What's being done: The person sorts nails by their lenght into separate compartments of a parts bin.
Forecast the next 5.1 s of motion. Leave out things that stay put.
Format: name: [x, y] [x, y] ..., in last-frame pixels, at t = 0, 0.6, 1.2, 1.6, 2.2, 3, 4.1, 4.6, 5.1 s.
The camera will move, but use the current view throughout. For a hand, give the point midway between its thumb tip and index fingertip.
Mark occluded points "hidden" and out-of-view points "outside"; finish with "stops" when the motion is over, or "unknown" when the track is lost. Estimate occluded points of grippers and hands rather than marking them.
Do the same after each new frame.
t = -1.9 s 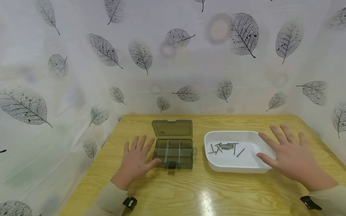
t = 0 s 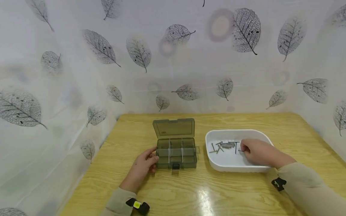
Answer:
long dark nail: [241, 151] [225, 147] [194, 150] [187, 159] stops
long dark nail: [236, 148] [236, 148] [236, 148] [236, 148] [236, 148] [236, 148] [238, 152] [231, 146] [209, 148]
right hand: [245, 152] [228, 148] [195, 151] [194, 150] [207, 147] [237, 146] [241, 151] [235, 147] [211, 147]

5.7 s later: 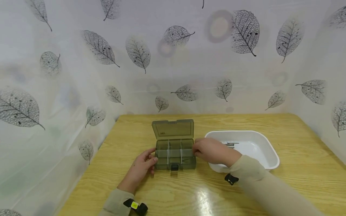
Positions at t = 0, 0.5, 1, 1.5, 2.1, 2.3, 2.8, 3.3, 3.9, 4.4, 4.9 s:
long dark nail: [192, 152] [191, 155] [189, 156] [191, 162] stops
long dark nail: [233, 143] [233, 143] [233, 143] [233, 143] [233, 143] [233, 143] [233, 143] [233, 143] [233, 147] [231, 143] [214, 143]
right hand: [194, 154] [192, 156] [188, 153] [191, 150] [210, 146] [220, 145] [236, 145] [236, 146] [238, 148] [237, 146] [218, 144]

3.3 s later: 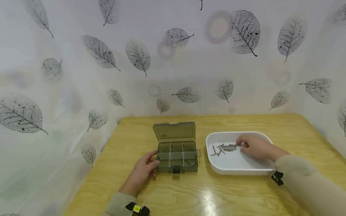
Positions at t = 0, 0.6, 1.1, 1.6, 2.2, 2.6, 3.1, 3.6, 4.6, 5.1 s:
long dark nail: [235, 145] [235, 149] [233, 145] [216, 145] [193, 155] [191, 166] stops
right hand: [239, 147] [240, 150] [239, 148] [219, 146] [194, 155] [195, 152] [206, 149] [222, 150] [236, 153] [237, 154]

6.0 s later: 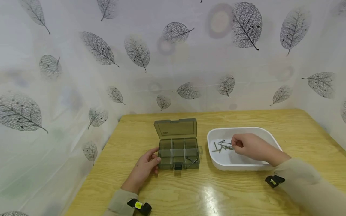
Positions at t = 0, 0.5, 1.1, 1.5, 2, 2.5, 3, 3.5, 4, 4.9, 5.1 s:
long dark nail: [228, 146] [204, 147] [193, 149] [193, 149] [193, 149] [193, 149] [193, 149] [193, 149] [193, 149] hidden hidden
long dark nail: hidden hidden hidden hidden hidden [230, 148] [230, 148] [232, 147] [229, 143] [199, 140] [195, 139]
right hand: [234, 148] [214, 148] [197, 150] [199, 148] [209, 145] [229, 143] [238, 149] [239, 150] [236, 145] [201, 143] [197, 142]

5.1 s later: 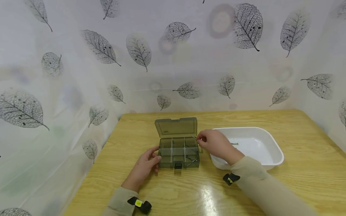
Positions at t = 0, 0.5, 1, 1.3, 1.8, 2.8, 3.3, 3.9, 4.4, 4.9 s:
long dark nail: [195, 138] [192, 148] [192, 148] [192, 148] [192, 148] [192, 148] [192, 148] [192, 148] hidden hidden
long dark nail: [229, 143] [229, 143] [229, 143] [229, 143] [229, 143] [229, 143] [230, 143] [210, 141] [194, 141] [190, 146]
right hand: [197, 142] [198, 142] [209, 143] [220, 142] [231, 144] [234, 149] [234, 146] [214, 142] [197, 142] [193, 141]

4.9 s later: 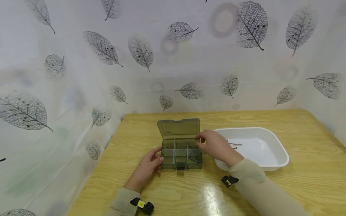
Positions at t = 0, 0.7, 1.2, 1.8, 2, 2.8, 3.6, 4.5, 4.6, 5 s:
long dark nail: [236, 144] [236, 144] [236, 144] [236, 144] [236, 144] [234, 147] [235, 149] [233, 147] [232, 146] [220, 144]
right hand: [196, 142] [213, 142] [234, 143] [235, 146] [234, 144] [234, 147] [236, 150] [238, 150] [237, 149] [223, 146]

